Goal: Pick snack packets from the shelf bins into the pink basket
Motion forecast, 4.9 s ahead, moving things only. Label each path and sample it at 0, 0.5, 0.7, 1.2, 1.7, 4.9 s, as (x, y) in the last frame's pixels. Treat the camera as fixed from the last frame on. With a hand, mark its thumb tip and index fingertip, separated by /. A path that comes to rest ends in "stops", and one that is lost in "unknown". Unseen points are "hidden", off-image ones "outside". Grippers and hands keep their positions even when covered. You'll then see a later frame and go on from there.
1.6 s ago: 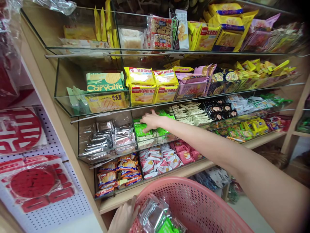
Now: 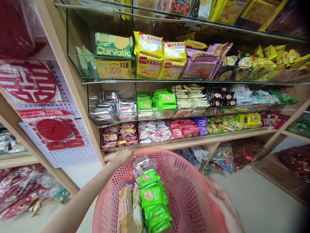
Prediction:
pink plastic basket: (157, 195) (160, 173) (160, 168) (157, 163) (160, 165) (163, 180)
right hand: (210, 190)/(208, 178) (187, 129)/(187, 120) (158, 103)/(154, 102) (139, 96)/(138, 93) (137, 97)/(139, 93) unknown

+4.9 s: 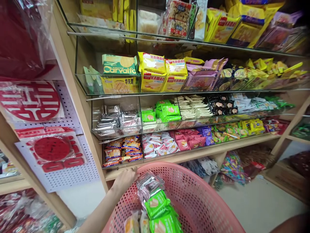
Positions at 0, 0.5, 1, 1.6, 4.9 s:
pink plastic basket: (174, 202) (174, 197) (162, 188) (172, 188) (175, 201)

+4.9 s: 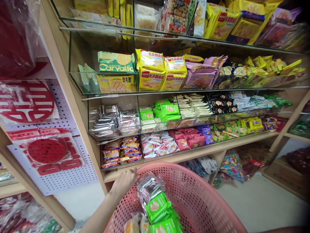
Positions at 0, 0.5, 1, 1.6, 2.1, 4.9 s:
pink plastic basket: (175, 202) (175, 203) (173, 199) (173, 193) (172, 195) (173, 200)

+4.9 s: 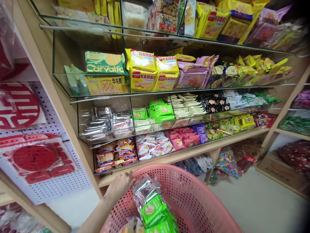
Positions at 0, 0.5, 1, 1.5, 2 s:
pink plastic basket: (170, 202) (169, 194) (161, 187) (169, 190) (170, 192)

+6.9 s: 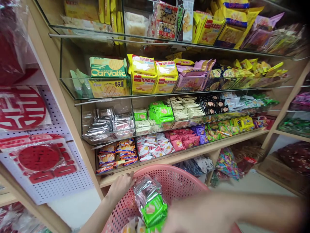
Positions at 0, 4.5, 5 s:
pink plastic basket: (170, 199) (167, 187) (172, 188)
left hand: (134, 178)/(131, 177) (132, 178)/(132, 176) (142, 171)/(139, 170)
right hand: outside (175, 188)/(170, 190) (187, 175)/(183, 171)

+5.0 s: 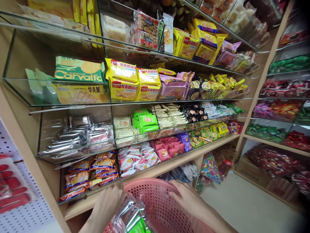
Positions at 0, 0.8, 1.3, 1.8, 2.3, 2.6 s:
pink plastic basket: (157, 208) (158, 204) stops
left hand: (122, 192)/(120, 190) (134, 186)/(142, 178) stops
right hand: (172, 191)/(169, 185) (174, 115)/(173, 115) (165, 107)/(164, 108) (168, 106)/(167, 108) (165, 107)/(164, 109) (163, 107)/(162, 109)

